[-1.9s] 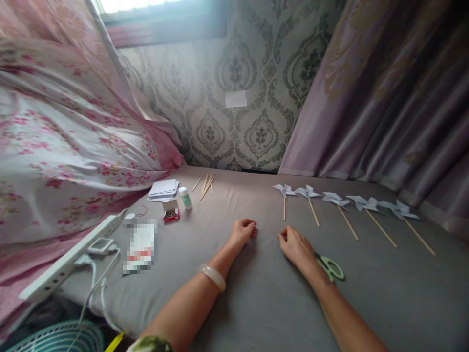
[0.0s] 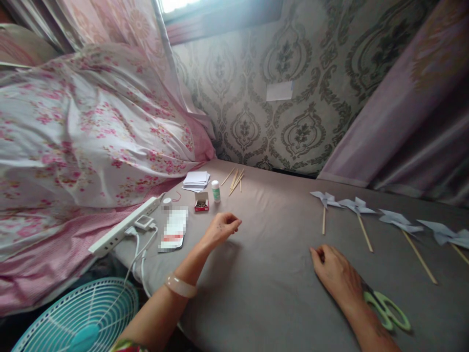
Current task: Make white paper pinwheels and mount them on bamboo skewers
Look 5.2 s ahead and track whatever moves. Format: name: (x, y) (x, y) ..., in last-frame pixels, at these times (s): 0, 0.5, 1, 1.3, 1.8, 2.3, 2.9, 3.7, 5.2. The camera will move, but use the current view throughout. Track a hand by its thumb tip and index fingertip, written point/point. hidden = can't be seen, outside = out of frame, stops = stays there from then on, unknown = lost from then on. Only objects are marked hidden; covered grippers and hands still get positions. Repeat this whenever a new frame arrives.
white paper square: (196, 178) (196, 178) (196, 178) (196, 178) (196, 178) (204, 174) (204, 173) (203, 172) (198, 143)
left hand: (240, 221)/(240, 226) (198, 185)/(198, 187) (204, 181)/(204, 177) (205, 183)/(203, 179) (204, 182)/(203, 179) (205, 183)/(202, 179) (205, 181)/(202, 180) (206, 180)/(202, 180) (183, 150)/(187, 157)

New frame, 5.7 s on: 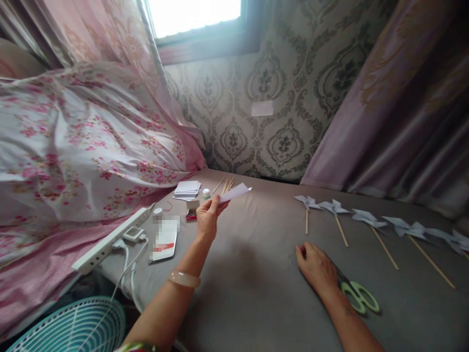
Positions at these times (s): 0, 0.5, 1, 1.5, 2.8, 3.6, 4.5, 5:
white paper square: (234, 193) (279, 224) (297, 232) (296, 236) (268, 214) (263, 210) (262, 209) (266, 213)
scissors with light green handles: (353, 290) (353, 290) (353, 290) (353, 290) (350, 284) (324, 258) (282, 262) (283, 259)
left hand: (219, 195)/(223, 202) (268, 227)/(269, 229) (287, 246)/(289, 240) (299, 238)/(295, 236) (275, 229)/(268, 230) (271, 223)/(263, 228) (269, 221)/(262, 224) (273, 225)/(268, 228)
right hand: (300, 247)/(302, 256) (293, 246)/(290, 247) (301, 235)/(292, 236) (303, 238)/(297, 241) (353, 297)/(367, 305) (320, 266)/(322, 268) (271, 259)/(274, 276) (271, 260)/(277, 274)

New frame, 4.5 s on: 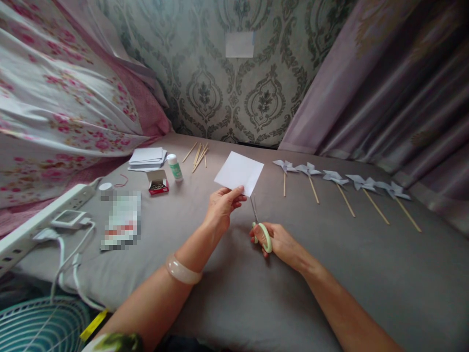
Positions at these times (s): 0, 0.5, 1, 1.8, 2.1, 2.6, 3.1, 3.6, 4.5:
white paper square: (239, 173) (245, 177) (245, 178) (244, 177) (245, 177) (246, 177) (251, 179) stops
left hand: (247, 187)/(239, 191) (252, 190)/(246, 194) (253, 190)/(247, 195) (252, 190)/(248, 195) (252, 190)/(247, 195) (253, 190)/(248, 196) (258, 193)/(253, 200) stops
right hand: (250, 226)/(252, 241) (250, 228)/(255, 239) (249, 230)/(256, 239) (248, 230)/(255, 237) (248, 229)/(255, 238) (248, 227)/(260, 238) stops

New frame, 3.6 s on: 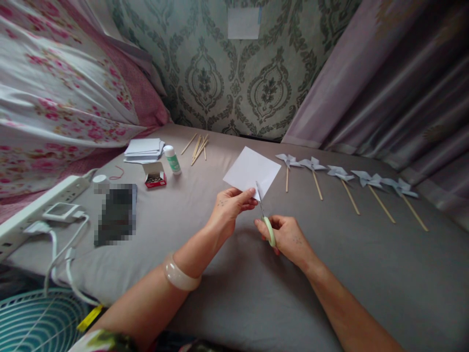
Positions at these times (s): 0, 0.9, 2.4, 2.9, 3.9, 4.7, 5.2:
white paper square: (252, 173) (251, 173) (266, 198) (271, 193) (246, 164) (249, 169) (250, 169)
scissors with light green handles: (264, 216) (264, 216) (303, 198) (306, 198) (278, 211) (264, 220) (264, 219)
left hand: (259, 188)/(253, 196) (258, 189)/(253, 193) (257, 204)/(256, 200) (262, 194)/(259, 196) (252, 184)/(246, 188) (255, 187)/(248, 190) (256, 186)/(250, 189)
right hand: (251, 223)/(264, 235) (253, 222)/(263, 235) (286, 200)/(290, 211) (286, 201)/(292, 212) (266, 210)/(267, 227) (250, 225)/(260, 236) (250, 226)/(261, 235)

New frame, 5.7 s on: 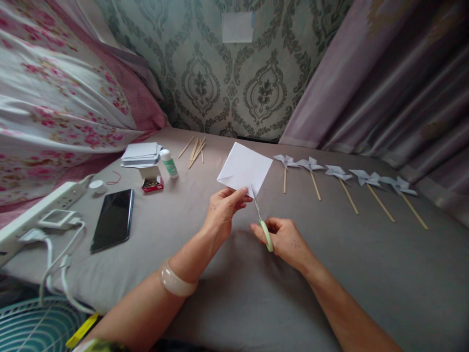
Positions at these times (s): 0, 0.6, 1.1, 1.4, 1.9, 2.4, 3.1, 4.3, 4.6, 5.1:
white paper square: (245, 170) (251, 172) (253, 173) (253, 173) (254, 172) (260, 189) (266, 196) (242, 168) (243, 170) (248, 173)
scissors with light green handles: (262, 221) (264, 219) (264, 218) (264, 218) (264, 219) (308, 198) (302, 200) (270, 213) (261, 223) (260, 223)
left hand: (251, 189)/(246, 192) (255, 192)/(250, 197) (257, 193)/(252, 199) (257, 193)/(252, 199) (256, 193)/(251, 199) (246, 197)/(242, 201) (250, 199)/(250, 202) (248, 187)/(241, 195) (250, 188)/(241, 195) (254, 191)/(247, 198)
right hand: (248, 227)/(262, 238) (249, 226)/(262, 237) (251, 223)/(264, 236) (252, 223)/(263, 235) (251, 225)/(262, 236) (292, 196)/(289, 206) (282, 204)/(288, 214) (258, 214)/(263, 229) (248, 226)/(257, 239) (248, 227)/(258, 240)

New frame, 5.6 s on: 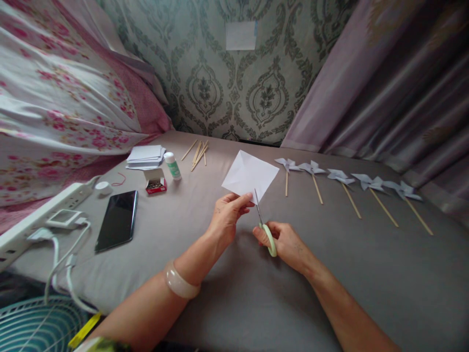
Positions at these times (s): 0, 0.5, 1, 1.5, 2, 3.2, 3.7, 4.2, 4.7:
white paper square: (250, 176) (249, 176) (249, 176) (254, 179) (253, 179) (246, 175) (266, 199) (268, 199) (274, 192)
scissors with light green handles: (263, 225) (263, 223) (265, 224) (266, 222) (266, 221) (269, 230) (308, 203) (303, 204) (308, 205)
left hand: (256, 195)/(249, 199) (255, 194)/(249, 198) (256, 194)/(250, 200) (260, 197)/(254, 203) (260, 197)/(254, 202) (244, 189)/(240, 187) (255, 201)/(254, 198) (258, 200)/(256, 197) (273, 211)/(269, 209)
right hand: (250, 229)/(260, 242) (249, 230)/(263, 242) (252, 229)/(264, 241) (253, 228)/(265, 239) (254, 227)/(266, 239) (257, 238)/(259, 239) (289, 202)/(290, 215) (283, 208)/(289, 218) (287, 205)/(288, 212)

